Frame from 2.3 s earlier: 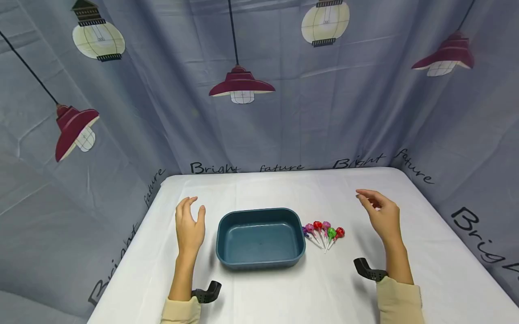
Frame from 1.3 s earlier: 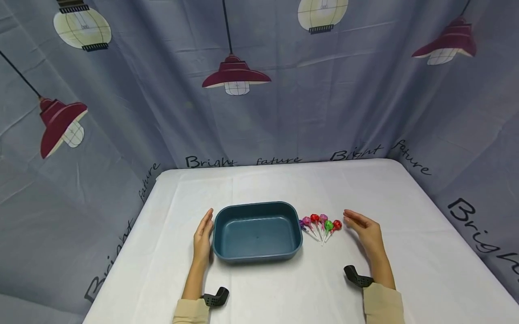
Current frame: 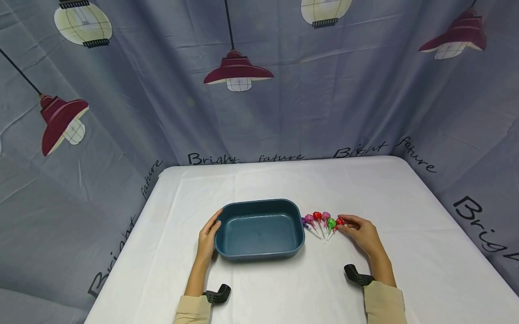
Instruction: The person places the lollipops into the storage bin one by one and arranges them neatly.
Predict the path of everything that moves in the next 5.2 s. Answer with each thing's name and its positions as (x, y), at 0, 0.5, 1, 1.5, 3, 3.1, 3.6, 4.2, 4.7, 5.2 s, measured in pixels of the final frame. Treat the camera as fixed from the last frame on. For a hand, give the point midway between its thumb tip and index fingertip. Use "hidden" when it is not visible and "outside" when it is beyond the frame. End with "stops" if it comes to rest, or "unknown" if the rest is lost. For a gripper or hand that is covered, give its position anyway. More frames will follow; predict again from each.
red lollipop: (338, 225) (339, 226) (341, 227) (343, 228) (335, 226) (333, 224) (315, 217) (295, 206) (267, 208) (247, 212)
right hand: (346, 221) (346, 222) (347, 223) (350, 225) (342, 221) (339, 219) (322, 213) (298, 203) (271, 205) (250, 210)

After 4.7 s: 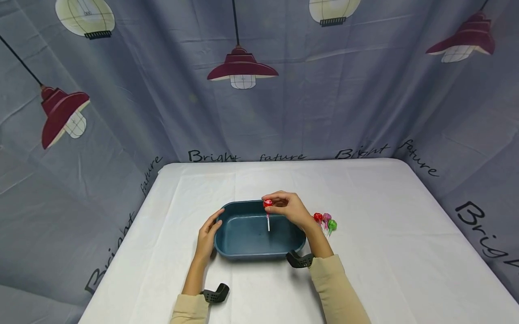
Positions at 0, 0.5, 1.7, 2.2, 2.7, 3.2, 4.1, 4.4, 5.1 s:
red lollipop: (268, 207) (247, 211) (230, 226) (229, 229) stops
right hand: (272, 204) (251, 209) (233, 225) (233, 226) (232, 227) (232, 226) (231, 224) (231, 215) (269, 196)

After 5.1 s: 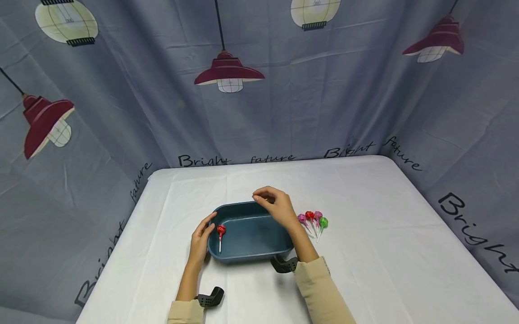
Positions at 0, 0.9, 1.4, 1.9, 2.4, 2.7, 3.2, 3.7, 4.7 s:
green lollipop: (323, 225) (323, 225) (323, 225) (322, 224) (322, 223) (322, 224) (327, 226) (325, 225) (307, 219)
right hand: (260, 196) (329, 202) (332, 211) (329, 218) (329, 220) (330, 220) (334, 221) (333, 220) (316, 216)

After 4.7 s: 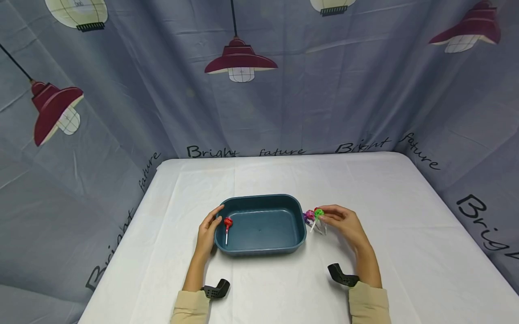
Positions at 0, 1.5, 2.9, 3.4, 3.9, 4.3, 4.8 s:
green lollipop: (317, 216) (260, 210) (246, 210) (235, 209) (236, 214) (236, 218) (237, 221)
right hand: (326, 213) (267, 205) (252, 207) (239, 206) (240, 211) (241, 215) (241, 219)

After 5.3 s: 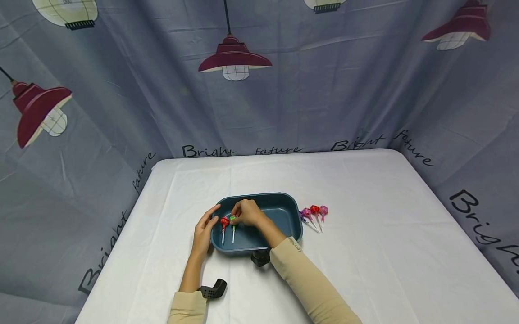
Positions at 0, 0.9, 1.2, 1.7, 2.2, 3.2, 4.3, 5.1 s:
right hand: (238, 220) (237, 218) (237, 218) (239, 217) (259, 202) (333, 196) (330, 210) (334, 206)

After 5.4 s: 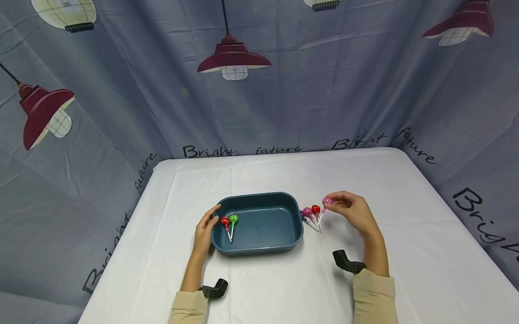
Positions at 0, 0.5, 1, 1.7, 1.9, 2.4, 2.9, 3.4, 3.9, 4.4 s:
pink lollipop: (326, 205) (302, 201) (278, 206) (270, 206) (266, 207) (261, 210) (255, 212) (245, 214) (241, 216) (242, 218)
right hand: (334, 202) (309, 198) (284, 203) (276, 203) (272, 204) (266, 207) (260, 209) (249, 210) (245, 212) (246, 214)

